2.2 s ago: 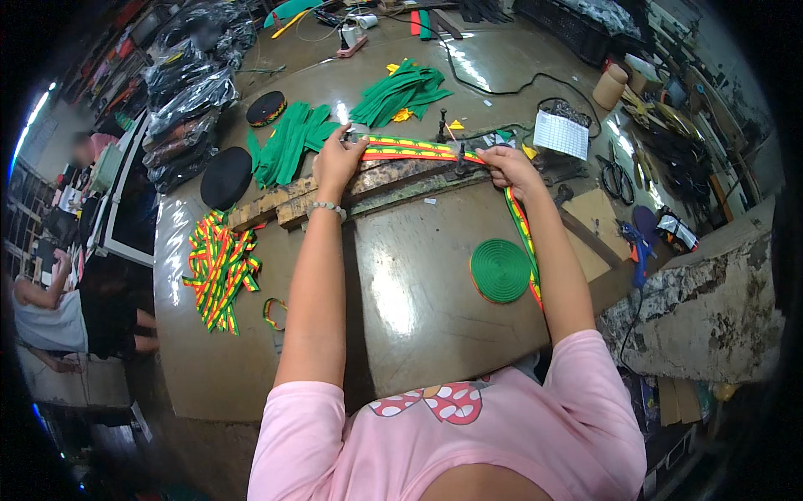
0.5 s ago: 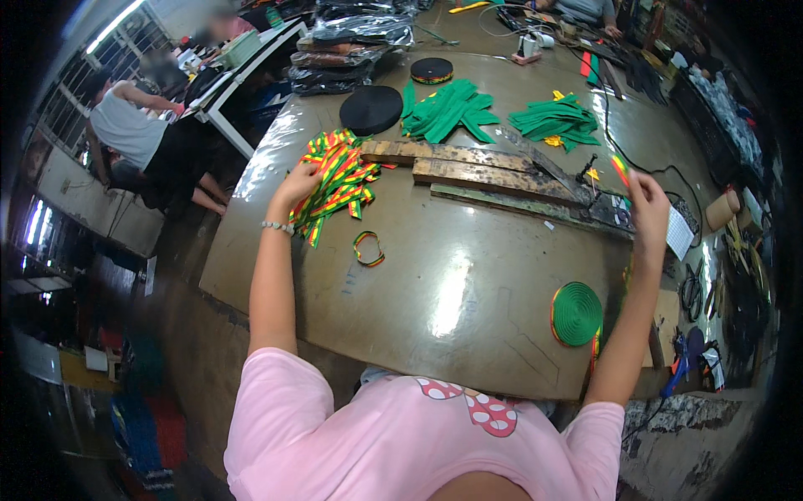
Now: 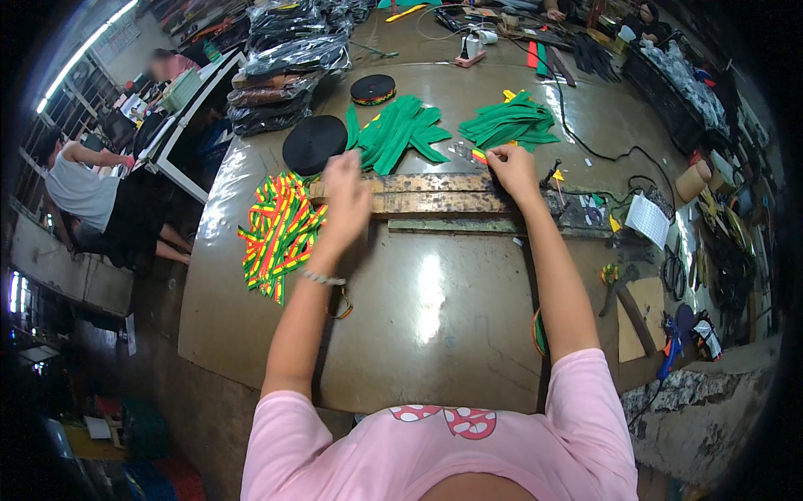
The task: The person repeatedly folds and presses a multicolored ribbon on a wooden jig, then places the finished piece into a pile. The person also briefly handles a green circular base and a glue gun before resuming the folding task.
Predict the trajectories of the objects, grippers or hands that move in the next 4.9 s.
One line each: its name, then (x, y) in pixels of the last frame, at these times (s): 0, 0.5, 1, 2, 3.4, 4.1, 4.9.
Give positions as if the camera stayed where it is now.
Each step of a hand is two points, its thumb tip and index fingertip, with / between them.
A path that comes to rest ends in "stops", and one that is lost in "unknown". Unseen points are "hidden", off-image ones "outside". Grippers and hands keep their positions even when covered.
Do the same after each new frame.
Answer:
roll of red, yellow and green ribbon: (540, 333) (552, 327) (558, 324) (557, 325) (556, 326) (541, 331) (541, 327)
bunch of cut multicolored ribbon strips: hidden hidden hidden (510, 185) (510, 187) (489, 181) (488, 180)
left hand: (363, 187)/(354, 154) (485, 160)/(443, 140) (482, 161)/(442, 136) (478, 161)/(449, 134) stops
right hand: (487, 153)/(491, 153) (511, 158)/(520, 158) (570, 209)/(573, 221) (566, 182)/(575, 195) (573, 192)/(579, 205) (487, 150)/(494, 153) (489, 154)/(499, 159)

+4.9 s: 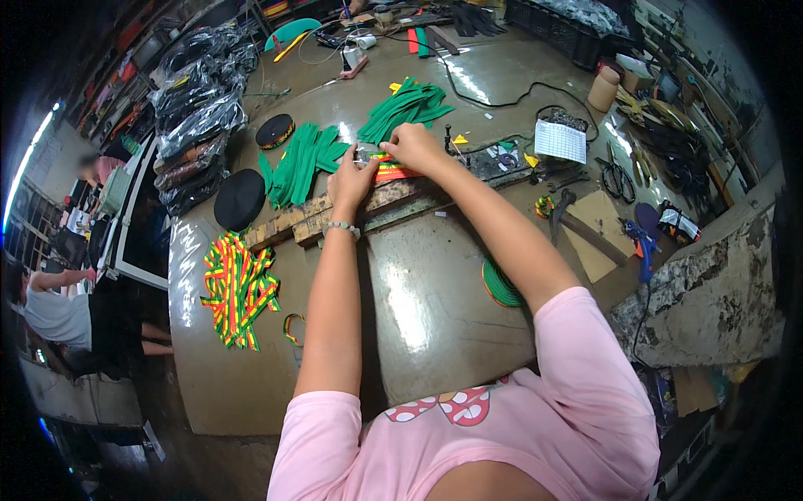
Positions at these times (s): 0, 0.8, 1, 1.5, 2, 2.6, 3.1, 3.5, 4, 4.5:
roll of red, yellow and green ribbon: (501, 283) (508, 277) (506, 276) (511, 268) (515, 262) (516, 265) (510, 275) (497, 287) (503, 284) (513, 277)
bunch of cut multicolored ribbon strips: (399, 172) (414, 168) (410, 173) (427, 175) (426, 174) (225, 255) (226, 254) hidden hidden hidden
left hand: (378, 160)/(353, 147) (374, 164)/(355, 146) (370, 177)/(352, 149) (425, 194)/(420, 174) (417, 182)/(416, 179) (225, 264)/(230, 260) (218, 272)/(213, 263) (346, 168)/(340, 153) (380, 158)/(350, 158) (378, 159)/(351, 158)
right hand: (387, 148)/(399, 148) (477, 160)/(484, 170) (475, 159)/(483, 171) (483, 152)/(487, 159) (484, 147)/(494, 156) (490, 146)/(494, 154) (487, 125)/(485, 133) (377, 152)/(385, 150) (386, 153)/(399, 150) (478, 163)/(483, 174)

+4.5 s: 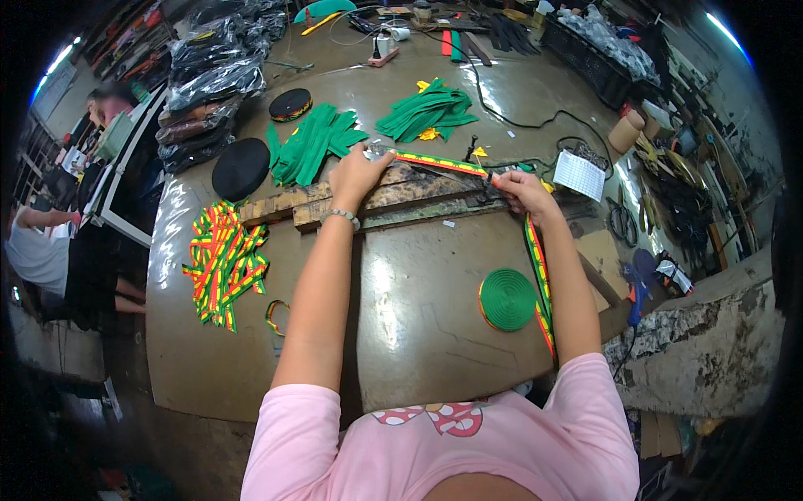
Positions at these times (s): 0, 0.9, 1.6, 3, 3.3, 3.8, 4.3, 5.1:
roll of red, yellow and green ribbon: (507, 299) (505, 299) (503, 300) (494, 305) (490, 306) (505, 298) (501, 297) (510, 285)
bunch of cut multicolored ribbon strips: hidden (434, 174) (425, 172) (411, 175) (407, 174) (426, 175) (419, 176) (438, 190)
left hand: (394, 155)/(365, 148) (392, 155)/(364, 139) (387, 164)/(361, 133) (386, 161)/(363, 131) (396, 155)/(362, 137) (395, 154)/(358, 138) (385, 159)/(365, 136) (417, 203)/(423, 191)
right hand: (495, 179)/(497, 191) (446, 147)/(458, 150) (437, 141)/(442, 142) (407, 144)/(413, 150) (404, 150)/(412, 154) (500, 167)/(507, 178) (515, 179)/(517, 190) (516, 177)/(519, 187)

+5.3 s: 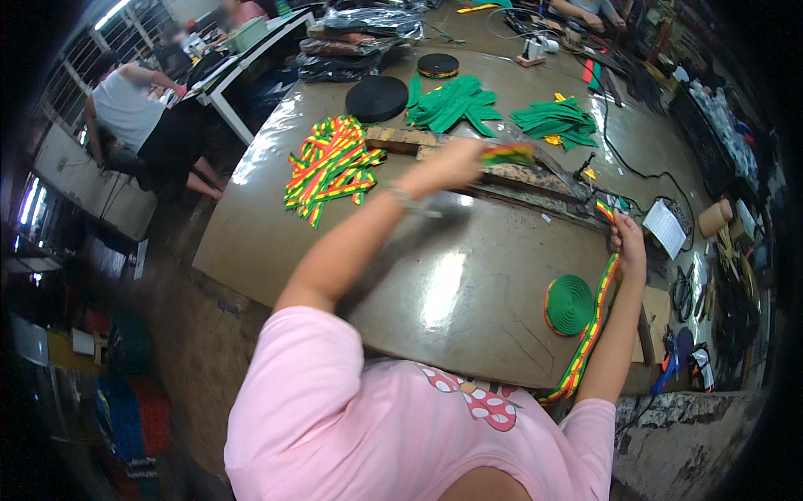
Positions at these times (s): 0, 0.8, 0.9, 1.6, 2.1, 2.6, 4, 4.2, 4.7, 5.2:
roll of red, yellow and green ribbon: (568, 304) (550, 312) (549, 312) (566, 312) (553, 312) (569, 309) (569, 311) (568, 312) (560, 308) (568, 308)
bunch of cut multicolored ribbon strips: hidden hidden hidden hidden (526, 155) (551, 172) (549, 174) (552, 171) (538, 169) (548, 174)
left hand: (472, 163)/(480, 154) (501, 129)/(483, 114) (519, 137)/(491, 115) (523, 144)/(495, 119) (520, 147)/(506, 120) (523, 143)/(502, 122) (522, 142)/(502, 123) (522, 141)/(502, 122) (516, 147)/(508, 122) (523, 143)/(502, 123)
right hand: (618, 211)/(616, 221) (532, 143)/(536, 152) (531, 142)/(537, 152) (599, 207)/(602, 220) (530, 136)/(538, 148) (601, 172)/(608, 184) (612, 193)/(616, 206) (601, 210)/(602, 222) (545, 140)/(546, 141) (584, 155)/(593, 159)

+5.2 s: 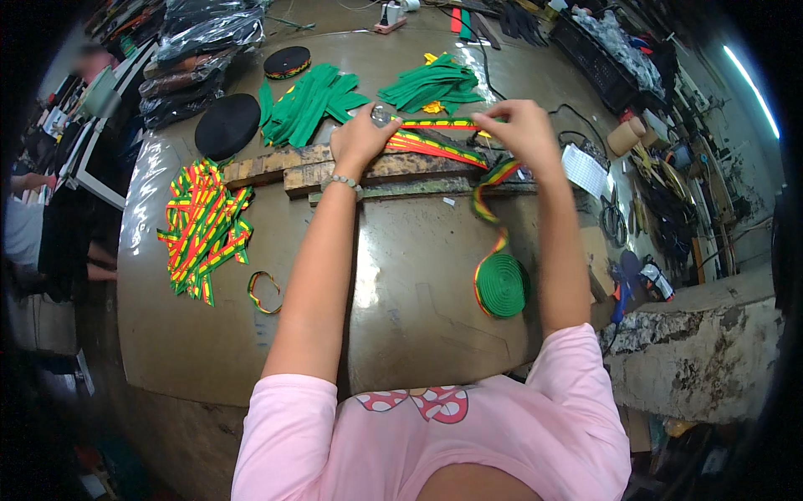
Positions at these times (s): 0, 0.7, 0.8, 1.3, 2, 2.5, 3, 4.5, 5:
roll of red, yellow and green ribbon: (502, 286) (495, 282) (493, 281) (491, 279) (488, 287) (483, 289) (498, 280) (500, 282) (486, 288)
bunch of cut multicolored ribbon strips: hidden hidden hidden hidden hidden hidden hidden (441, 143) (407, 139)
left hand: (400, 123)/(371, 106) (389, 129)/(370, 98) (392, 137)/(377, 100) (408, 171)/(415, 154) (238, 167)/(229, 149) (403, 125)/(362, 106) (401, 124)/(363, 102) (403, 124)/(370, 99) (403, 130)/(379, 101)
right hand: (476, 120)/(486, 120) (515, 163)/(515, 172) (513, 165)/(514, 174) (511, 164)/(510, 172) (419, 104)/(424, 112) (406, 118)/(416, 122) (510, 162)/(514, 175) (503, 168)/(508, 181) (409, 112)/(417, 120)

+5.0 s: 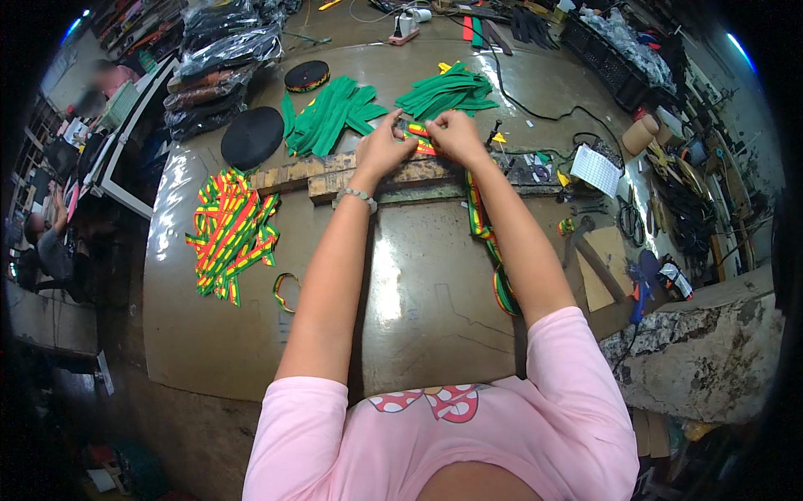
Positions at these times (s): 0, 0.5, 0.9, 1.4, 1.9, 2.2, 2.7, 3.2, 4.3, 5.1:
roll of red, yellow and green ribbon: (506, 291) (520, 284) (517, 284) (502, 291) (520, 286) (516, 286) (510, 285) (509, 281) (531, 291) (543, 303)
bunch of cut multicolored ribbon strips: (425, 147) (454, 155) (456, 152) (434, 171) (446, 169) (447, 165) (447, 166) (453, 167) hidden hidden
left hand: (420, 138)/(396, 111) (422, 133)/(388, 114) (420, 133)/(389, 112) (417, 135)/(391, 111) (415, 130)/(387, 112) (413, 130)/(385, 112) (406, 140)/(384, 109) (441, 196)/(458, 153) (484, 293)/(484, 248) (524, 225)/(528, 205)
right hand: (425, 120)/(434, 128) (510, 135)/(520, 145) (525, 171)/(532, 179) (424, 124)/(432, 128) (505, 144)/(516, 151) (513, 162)/(520, 177) (532, 171)/(532, 186) (543, 163)/(536, 168) (589, 142)/(572, 138) (530, 308)/(533, 266)

